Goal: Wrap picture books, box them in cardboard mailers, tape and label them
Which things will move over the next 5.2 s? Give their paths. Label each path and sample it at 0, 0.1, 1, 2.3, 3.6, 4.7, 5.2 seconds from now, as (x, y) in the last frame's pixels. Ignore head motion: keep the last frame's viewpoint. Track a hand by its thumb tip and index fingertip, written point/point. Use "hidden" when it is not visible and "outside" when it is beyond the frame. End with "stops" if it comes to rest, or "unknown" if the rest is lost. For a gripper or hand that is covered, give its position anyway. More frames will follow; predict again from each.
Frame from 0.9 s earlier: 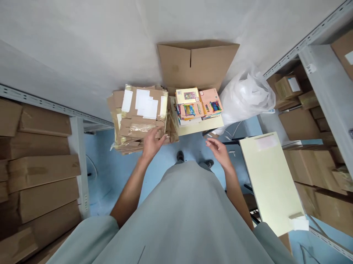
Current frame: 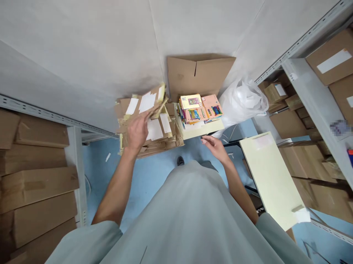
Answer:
cardboard mailer box with white labels: (143, 106) (138, 102) hidden (292, 177) (287, 180) (289, 176) (291, 176)
left hand: (147, 120)/(149, 115) (125, 106)/(128, 109) unknown
right hand: (202, 141)/(200, 139) (203, 140)/(201, 137) (278, 166)/(273, 162) (304, 196)/(297, 195) (301, 195)/(296, 190) (305, 188)/(295, 182) (304, 188)/(293, 184)

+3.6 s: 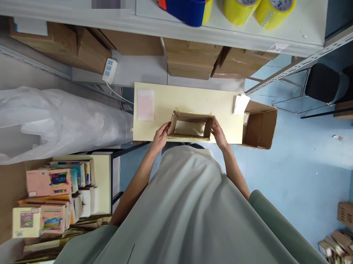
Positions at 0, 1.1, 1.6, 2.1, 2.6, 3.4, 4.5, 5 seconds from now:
cardboard mailer box with white labels: (191, 127) (187, 122) (187, 121) (187, 120) (187, 119) (187, 119) (186, 116) (186, 119)
left hand: (170, 127)/(173, 122) (172, 120)/(170, 118) (172, 119)/(168, 117) (164, 136)/(166, 126) (172, 128)/(172, 121) (170, 123)/(172, 111) (170, 111)/(170, 108) (169, 115)/(169, 112)
right hand: (211, 123)/(210, 114) (203, 118)/(201, 112) (203, 119)/(202, 114) (206, 130)/(206, 119) (202, 126)/(200, 121) (203, 121)/(203, 113) (200, 115)/(202, 112) (198, 119)/(202, 118)

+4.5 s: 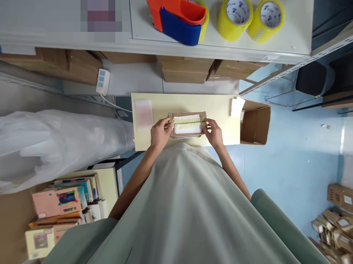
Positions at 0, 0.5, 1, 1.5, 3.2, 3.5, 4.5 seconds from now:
orange and blue tape dispenser: (179, 21) (179, 21) (179, 21) (179, 21) (181, 18) (181, 37) (181, 122)
left hand: (172, 123)/(172, 119) (172, 126)/(171, 123) (173, 126)/(172, 123) (173, 121)/(170, 117) (146, 60)/(148, 46) (138, 75)/(141, 66) (138, 122)/(144, 120)
right hand: (202, 125)/(202, 120) (200, 128)/(203, 127) (201, 123)/(206, 123) (203, 118)/(206, 117) (167, 22)/(185, 13) unknown

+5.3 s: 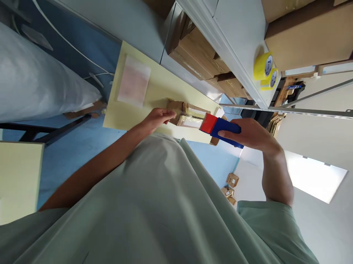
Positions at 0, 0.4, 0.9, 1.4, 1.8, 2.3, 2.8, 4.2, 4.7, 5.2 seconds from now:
cardboard mailer box with white labels: (186, 115) (182, 115) (181, 117) (187, 115) (189, 115) (185, 113) (183, 114) (183, 113) (182, 112) (179, 113)
orange and blue tape dispenser: (222, 128) (207, 121) (203, 122) (206, 125) (214, 125) (208, 119) (205, 119) (210, 120) (206, 120) (201, 119)
left hand: (178, 115)/(174, 117) (178, 113)/(176, 115) (175, 118)/(174, 109) (182, 123)/(189, 112) (179, 121)/(183, 111) (180, 120)/(182, 108) (183, 113)/(178, 114) (174, 108)/(174, 110) (171, 108)/(170, 109) (167, 104)/(167, 104)
right hand: (216, 133)/(232, 138) (200, 121)/(216, 126) (196, 123)/(213, 128) (199, 128)/(215, 130) (209, 125)/(221, 129) (205, 121)/(210, 118) (203, 120)/(205, 117) (209, 122)/(211, 122) (201, 121)/(204, 122) (198, 119)/(199, 121)

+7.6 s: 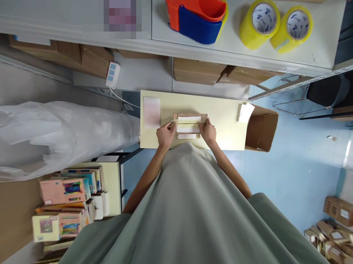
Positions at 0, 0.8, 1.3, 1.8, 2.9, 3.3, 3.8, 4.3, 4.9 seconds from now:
cardboard mailer box with white labels: (189, 126) (189, 127) (191, 120) (193, 118) (195, 119) (196, 118) (196, 122) (194, 123) (193, 126)
left hand: (176, 123)/(175, 128) (175, 126)/(172, 132) (171, 125)/(174, 123) (174, 132)/(177, 130) (175, 126)/(177, 119) (176, 128)/(178, 121) (172, 123)/(172, 120) (184, 125)/(187, 120) (177, 130)/(177, 117)
right hand: (200, 123)/(204, 123) (202, 122)/(203, 125) (210, 123)/(207, 119) (206, 134)/(204, 130) (212, 128)/(210, 125) (212, 131)/(208, 130) (221, 130)/(217, 130) (210, 129)/(206, 124) (210, 133)/(207, 125)

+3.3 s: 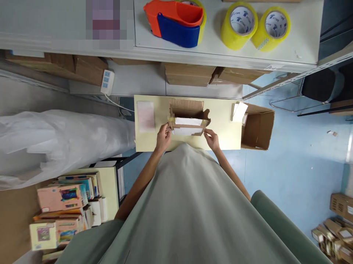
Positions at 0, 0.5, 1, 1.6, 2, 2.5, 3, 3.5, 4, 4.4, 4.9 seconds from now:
pink book wrapped in white foam: (146, 117) (146, 117) (146, 117) (146, 117) (146, 117) (146, 117) (146, 117) (146, 116) (147, 117) (146, 116) (159, 109)
cardboard mailer box with white labels: (188, 120) (188, 123) (187, 124) (186, 127) (187, 127) (189, 127) (191, 126) (191, 121) stops
left hand: (169, 131)/(171, 123) (164, 126)/(164, 123) (176, 127)/(179, 122) (170, 132)/(170, 120) (168, 133)/(171, 120) (169, 132)/(173, 119) (171, 130)/(174, 118) (147, 121)/(142, 117) (146, 123)/(142, 119) (142, 121)/(141, 122) (153, 121)/(150, 119)
right hand: (205, 132)/(202, 131) (213, 130)/(210, 130) (203, 130)/(199, 125) (204, 134)/(201, 125) (206, 130)/(203, 121) (206, 128)/(204, 121) (206, 127)/(204, 121) (196, 125)/(196, 123) (194, 131)/(192, 129) (189, 128)/(186, 127) (178, 127)/(177, 116)

